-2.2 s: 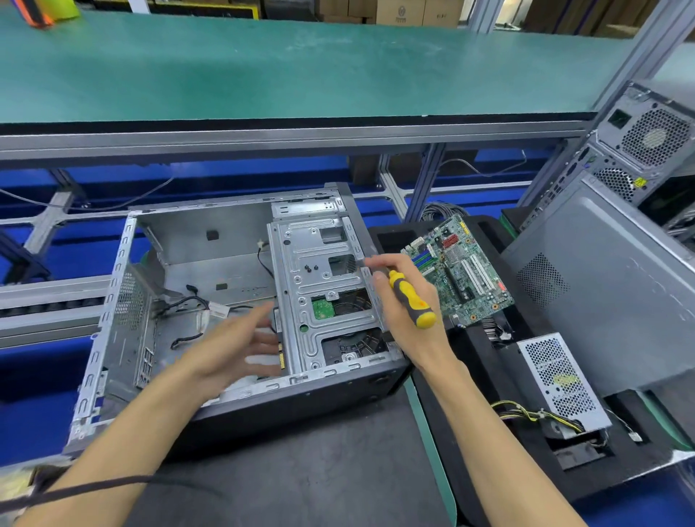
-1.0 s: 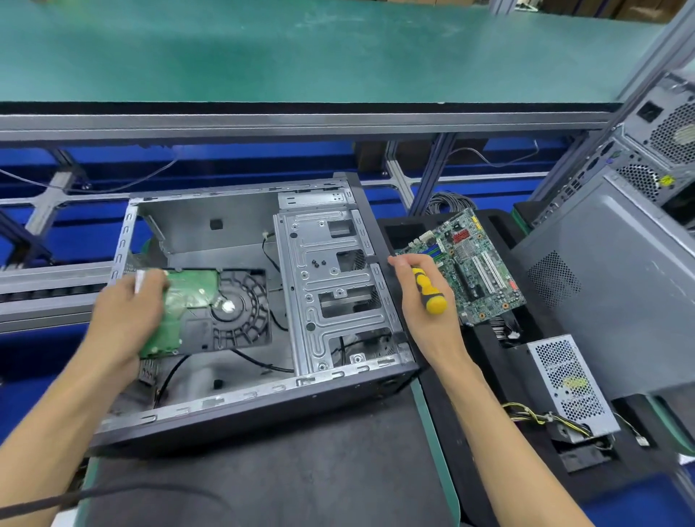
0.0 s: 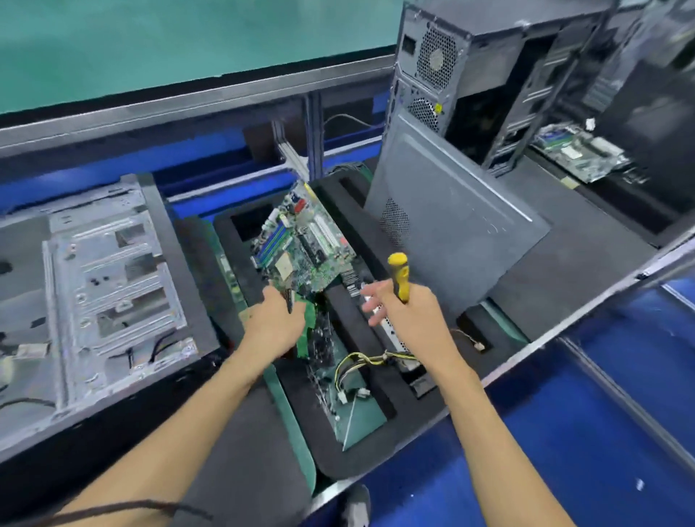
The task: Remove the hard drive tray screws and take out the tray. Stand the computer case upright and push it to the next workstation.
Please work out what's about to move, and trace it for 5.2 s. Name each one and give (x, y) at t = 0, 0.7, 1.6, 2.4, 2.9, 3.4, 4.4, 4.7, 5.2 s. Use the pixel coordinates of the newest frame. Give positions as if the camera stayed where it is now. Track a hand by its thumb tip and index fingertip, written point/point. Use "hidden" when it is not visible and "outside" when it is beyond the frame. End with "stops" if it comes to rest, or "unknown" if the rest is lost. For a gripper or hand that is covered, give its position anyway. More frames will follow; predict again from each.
hard drive with green circuit board: (307, 328) (316, 348) hidden (309, 342) stops
yellow and black screwdriver: (400, 278) (363, 279) (145, 256) (157, 232) (263, 242) (362, 317) (271, 393) (269, 403) (261, 414)
empty open computer case: (76, 315) (76, 315) (76, 315) (76, 315) (76, 315) (76, 315) (76, 315) (76, 315) (59, 341)
bunch of small black screws: (100, 285) (100, 285) (100, 285) (102, 279) (224, 316) (335, 391) hidden hidden hidden
left hand: (299, 298)/(278, 303) (303, 326)/(287, 326) (74, 291)/(82, 264) (81, 276)/(107, 276) (213, 322)/(223, 316) (319, 392)/(334, 393) (231, 432)/(250, 433) (202, 435)/(228, 434) outside
right hand: (381, 283)/(362, 296) (345, 284)/(331, 301) (140, 263)/(125, 287) (157, 241)/(139, 261) (253, 250)/(230, 262) (344, 319)/(330, 329) (267, 411)/(289, 391) (260, 394)/(290, 395) (137, 251)/(183, 250)

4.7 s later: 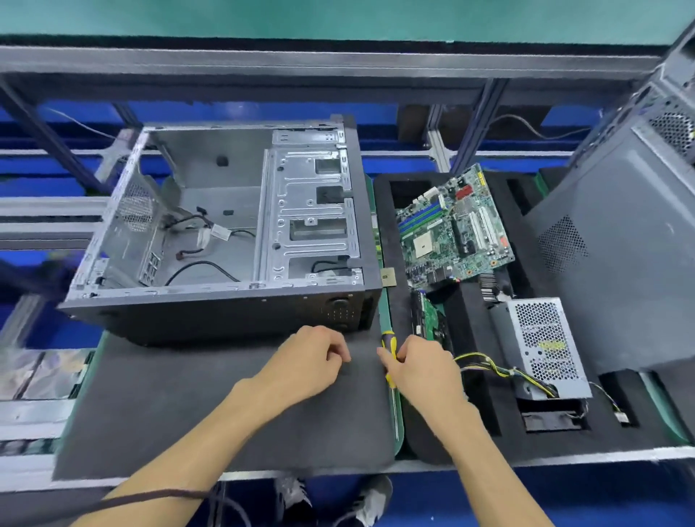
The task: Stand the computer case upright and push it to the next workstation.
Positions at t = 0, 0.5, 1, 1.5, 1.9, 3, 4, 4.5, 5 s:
empty open computer case: (230, 228) (247, 231) (254, 226) (251, 156) (261, 173) (263, 151) (268, 144) (279, 142) (279, 142)
left hand: (329, 354)/(348, 364) (107, 184)/(85, 181) (117, 209)/(120, 222) (113, 185)/(106, 170) (122, 222)/(114, 226) (145, 205)/(145, 205) (155, 224)/(144, 201) (104, 249)/(104, 235) (55, 423)/(63, 421)
right hand: (380, 345)/(403, 359) (338, 180)/(362, 193) (333, 189)/(348, 206) (335, 174)/(384, 161) (340, 223)/(360, 221) (342, 206)/(359, 199) (333, 199)/(358, 198) (330, 230)/(326, 220) (258, 366)/(241, 370)

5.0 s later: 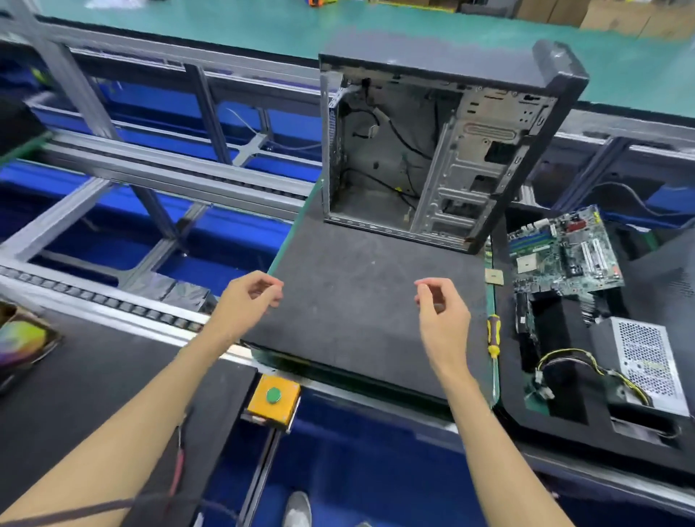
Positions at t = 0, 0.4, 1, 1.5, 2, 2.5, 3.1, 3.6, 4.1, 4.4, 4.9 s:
yellow and black screwdriver: (494, 340) (494, 340) (494, 340) (494, 340) (388, 312) (356, 263) (362, 246) (397, 274) (412, 315) (441, 315) (467, 299)
left hand: (276, 290)/(282, 291) (246, 383)/(245, 383) (260, 429)/(272, 396) (308, 380)/(308, 385) (395, 317)/(373, 316) (362, 265)/(353, 279) (368, 244)/(359, 267) (401, 280)/(391, 298) (421, 307)/(414, 323) (418, 316)/(451, 301) (396, 280)/(409, 277)
right hand: (422, 288)/(415, 285) (312, 356)/(300, 355) (293, 415)/(279, 413) (344, 401)/(329, 398) (427, 368)/(416, 364) (402, 305)/(393, 301) (428, 294)/(413, 291) (448, 322)/(433, 319) (440, 299)/(438, 305) (450, 295)/(456, 300) (462, 295)/(478, 302)

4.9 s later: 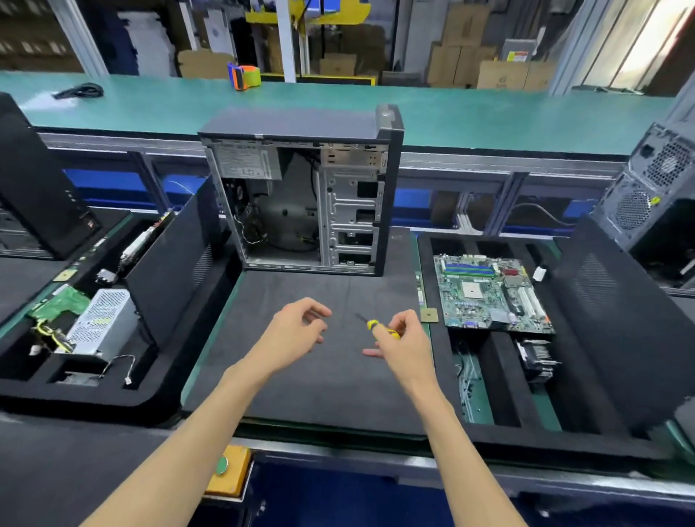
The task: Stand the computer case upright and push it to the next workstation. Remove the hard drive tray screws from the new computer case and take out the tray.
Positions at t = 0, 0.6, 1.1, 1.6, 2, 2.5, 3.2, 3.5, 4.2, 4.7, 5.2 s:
yellow and black screwdriver: (381, 329) (430, 354) (431, 379) hidden hidden hidden hidden (430, 380) stops
open computer case with power supply: (307, 193) (307, 193) (307, 193) (307, 193) (307, 193) (244, 105) (266, 123) (264, 127) (292, 240) (297, 247) (306, 261)
left hand: (316, 322)/(328, 317) (353, 338)/(366, 336) (359, 357)/(376, 361) (330, 321)/(346, 319) (266, 238)/(254, 237) (235, 196)/(227, 202) (233, 196)/(220, 207) (226, 193)/(212, 207) (236, 246)/(220, 252) (247, 240)/(232, 242) (410, 251)/(418, 245)
right hand: (377, 326)/(391, 331) (432, 364)/(422, 361) (426, 391)/(426, 387) (406, 328)/(417, 329) (358, 237)/(382, 236) (354, 208)/(395, 202) (377, 202)/(383, 208) (382, 191)/(381, 211) (379, 231)/(397, 253) (384, 232)/(401, 255) (451, 295)/(451, 309)

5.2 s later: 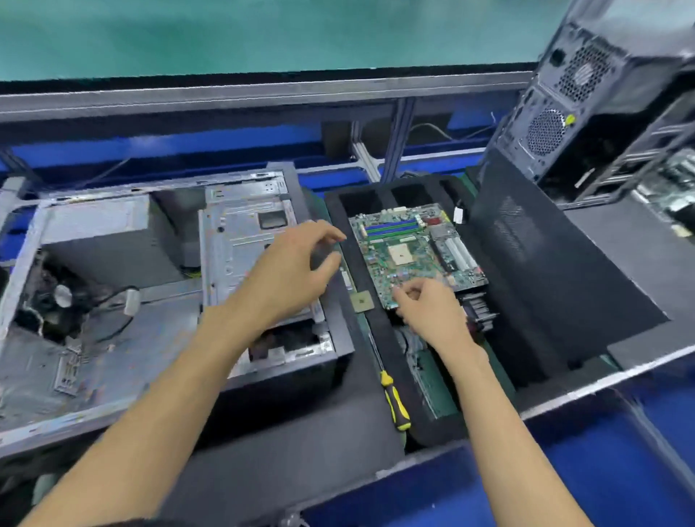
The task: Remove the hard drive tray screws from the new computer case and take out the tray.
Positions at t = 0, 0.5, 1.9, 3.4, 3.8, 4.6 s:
yellow and black screwdriver: (393, 398) (392, 379) (265, 219) (231, 235) (238, 220) (259, 219)
left hand: (336, 253)/(344, 241) (363, 313)/(374, 311) (265, 268)/(272, 263) (257, 205)/(248, 189) (278, 200)/(249, 189) (263, 220)/(281, 215)
right hand: (395, 287)/(398, 304) (392, 393)/(405, 388) (249, 205)/(261, 217) (237, 231)/(223, 223) (218, 237)/(220, 228) (252, 253)/(278, 268)

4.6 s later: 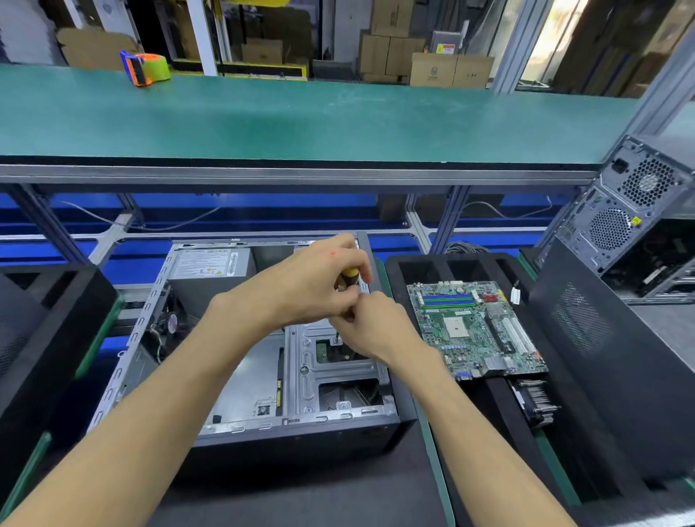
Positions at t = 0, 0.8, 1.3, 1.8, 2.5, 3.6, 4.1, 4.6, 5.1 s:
yellow and black screwdriver: (347, 283) (348, 280) (345, 291) (407, 280) (421, 282) (343, 303) (326, 341) (312, 355) (307, 363)
left hand: (354, 285)/(368, 283) (363, 279)/(380, 274) (369, 283)/(372, 280) (339, 342)/(340, 335) (335, 338)/(334, 338) (346, 281)/(357, 285) (327, 326)/(354, 313) (326, 350)/(325, 335) (339, 350)/(294, 341)
right hand: (333, 309)/(354, 326) (335, 319)/(355, 336) (324, 315)/(342, 328) (365, 289)/(362, 311) (376, 288)/(371, 307) (317, 334)/(329, 352) (305, 370)/(320, 386) (296, 384)/(316, 395) (291, 389)/(328, 396)

